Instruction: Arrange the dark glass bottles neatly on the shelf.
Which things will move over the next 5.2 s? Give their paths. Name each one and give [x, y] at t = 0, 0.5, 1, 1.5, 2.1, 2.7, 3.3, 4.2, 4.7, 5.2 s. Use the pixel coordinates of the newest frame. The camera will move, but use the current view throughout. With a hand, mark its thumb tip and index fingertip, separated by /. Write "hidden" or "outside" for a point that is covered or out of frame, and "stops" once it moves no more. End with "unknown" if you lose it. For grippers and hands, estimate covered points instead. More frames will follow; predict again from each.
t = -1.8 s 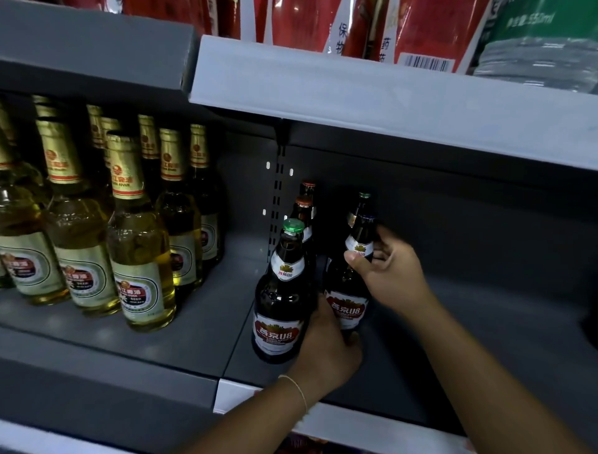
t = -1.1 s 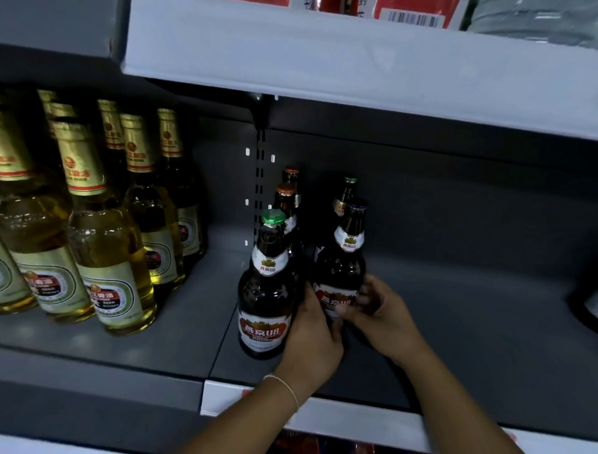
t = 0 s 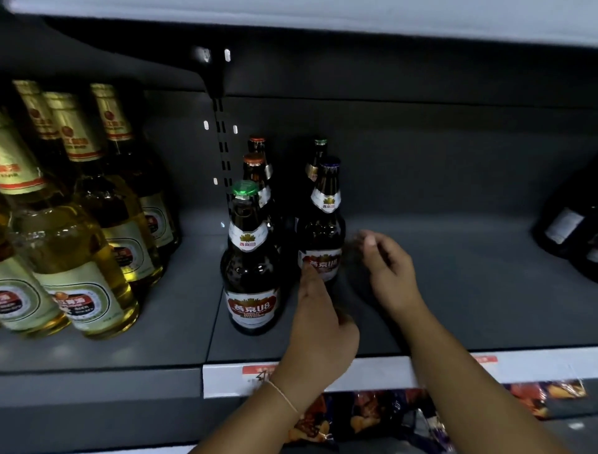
dark beer bottle with green cap: hidden outside outside outside [568, 255] [403, 257] [331, 269] stops
left hand: [335, 305]/[308, 254] [484, 241]/[483, 211] outside [595, 232]/[582, 208] [517, 274]/[494, 245] [424, 314]/[388, 267] [350, 312]/[318, 278] [348, 306]/[315, 270] [351, 310]/[317, 275] [348, 322]/[320, 280]
right hand: [365, 241]/[356, 235] [568, 221]/[553, 218] outside outside [593, 220]/[597, 194] [418, 229]/[416, 198] [336, 247]/[328, 204] [326, 260]/[327, 220] [332, 263]/[331, 226] [338, 273]/[338, 231]

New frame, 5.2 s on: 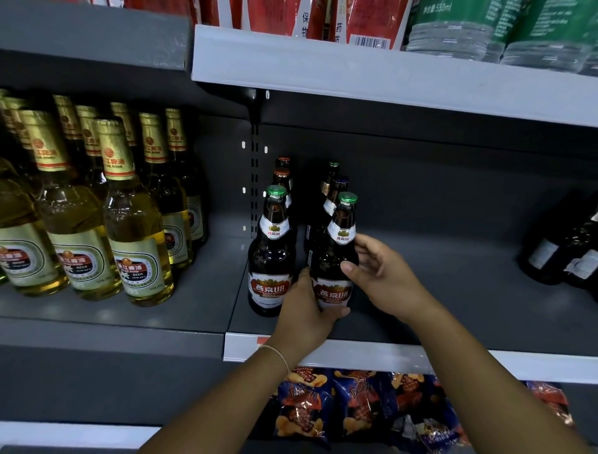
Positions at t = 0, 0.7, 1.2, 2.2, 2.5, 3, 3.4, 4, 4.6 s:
dark beer bottle with orange cap: [549, 245] [549, 245] [549, 245] [551, 244] [548, 248] [478, 244] [419, 239] [385, 233] [372, 225]
left hand: [346, 309]/[326, 273] [374, 285]/[377, 269] [506, 247]/[508, 224] [537, 236]/[529, 215] [521, 247]/[503, 224] [504, 279]/[482, 248] [440, 276]/[408, 243] [397, 263]/[380, 245] [378, 268]/[364, 242]
right hand: [341, 266]/[343, 234] [399, 256]/[391, 237] [552, 249]/[551, 231] [573, 221]/[573, 220] [552, 218]/[561, 221] [485, 209]/[497, 209] [424, 206]/[432, 205] [387, 221]/[394, 210] [368, 211]/[375, 198]

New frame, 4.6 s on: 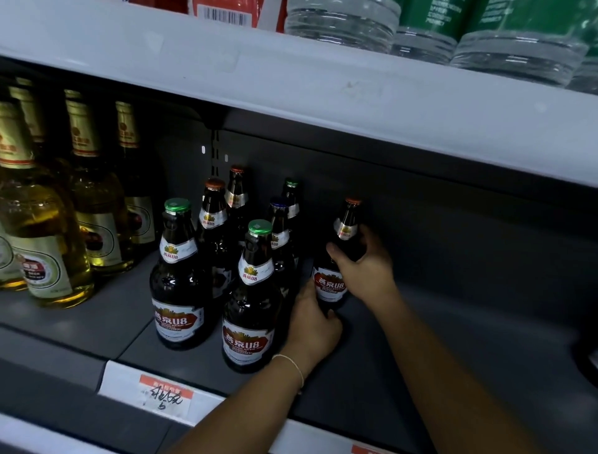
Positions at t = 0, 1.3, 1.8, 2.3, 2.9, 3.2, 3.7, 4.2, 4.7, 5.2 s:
dark beer bottle with blue cap: outside outside outside outside outside outside [485, 331] [378, 299] [343, 286] [331, 285]
left hand: [330, 315]/[324, 279] [353, 313]/[354, 286] [558, 319]/[560, 286] outside outside outside [515, 391]/[493, 335] [395, 340]/[376, 294] [349, 321]/[324, 271] [324, 350]/[313, 296]
right hand: [328, 244]/[342, 229] [396, 260]/[398, 260] outside outside outside outside [543, 316]/[522, 283] [385, 280]/[397, 259] [343, 270]/[349, 249] [330, 267]/[340, 241]

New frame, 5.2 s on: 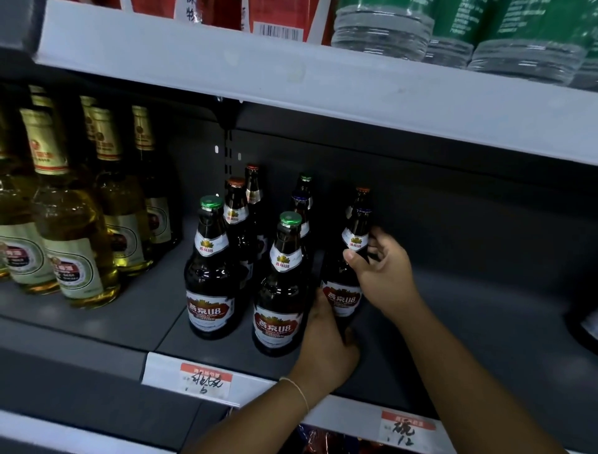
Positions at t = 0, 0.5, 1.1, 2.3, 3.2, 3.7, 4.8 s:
dark beer bottle with red cap: outside outside outside outside outside outside [444, 330]
left hand: [347, 330]/[332, 282] [344, 332]/[335, 282] [343, 334]/[327, 283] outside outside outside [426, 357]/[394, 299]
right hand: [348, 254]/[355, 229] [347, 255]/[354, 234] [349, 255]/[356, 232] outside outside outside [415, 284]/[428, 257]

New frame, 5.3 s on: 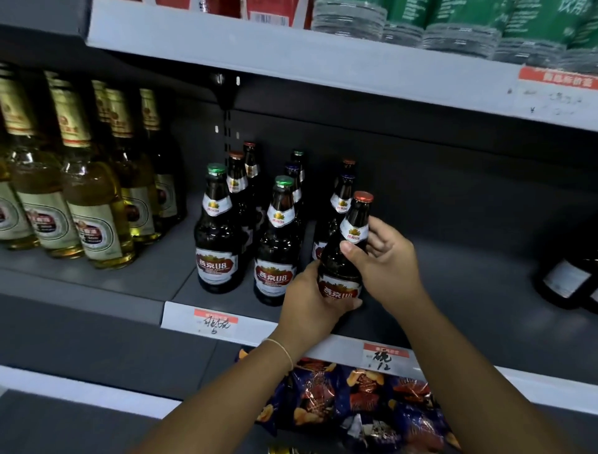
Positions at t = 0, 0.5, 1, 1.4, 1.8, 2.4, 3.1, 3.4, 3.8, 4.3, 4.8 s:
dark beer bottle with blue cap: [570, 270] [570, 270] [570, 270] [570, 270] [570, 270] [570, 270] [570, 270] [570, 270] [570, 265] [566, 271] [499, 260]
left hand: [360, 302]/[339, 267] [343, 297]/[325, 268] [343, 302]/[323, 273] [340, 310]/[322, 277] [339, 307]/[322, 274] [331, 312]/[328, 284] [543, 262]/[541, 235] [583, 254]/[583, 224] [570, 255]/[559, 229] [542, 275]/[527, 247] [540, 303]/[501, 263]
right hand: [343, 246]/[347, 217] [337, 247]/[346, 217] [346, 268]/[352, 246] [345, 292]/[346, 270] [343, 290]/[344, 268] [373, 280]/[365, 275] [589, 279]/[591, 267] outside outside [580, 236]/[591, 235] [515, 222]/[525, 221]

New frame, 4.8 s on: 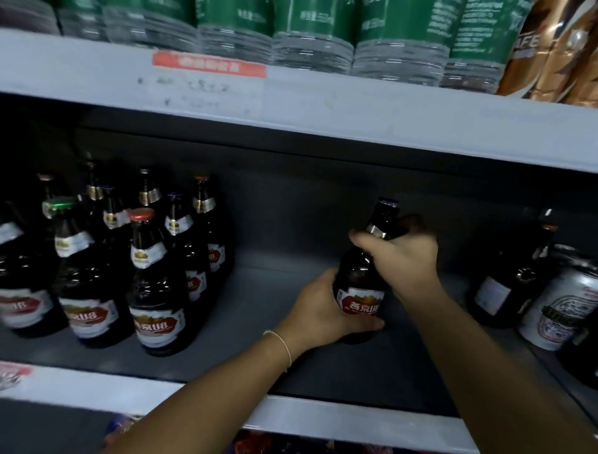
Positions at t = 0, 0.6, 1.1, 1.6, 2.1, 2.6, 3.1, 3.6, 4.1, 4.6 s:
dark beer bottle with blue cap: [365, 276] [294, 270] [277, 261] [265, 246] [262, 245] [262, 242] [259, 241] stops
left hand: [383, 326]/[358, 280] [295, 312]/[280, 275] [279, 297]/[265, 267] [253, 300]/[252, 270] [249, 303]/[243, 269] [249, 305]/[245, 268] [248, 306]/[242, 268] [254, 297]/[261, 276] [387, 251]/[389, 236] [552, 291]/[558, 275]
right hand: [351, 234]/[374, 233] [274, 276]/[287, 242] [258, 267]/[273, 238] [245, 249]/[260, 229] [260, 267]/[268, 248] [263, 267]/[268, 248] [264, 267]/[268, 247] [298, 256]/[305, 242] [430, 256]/[435, 241] outside

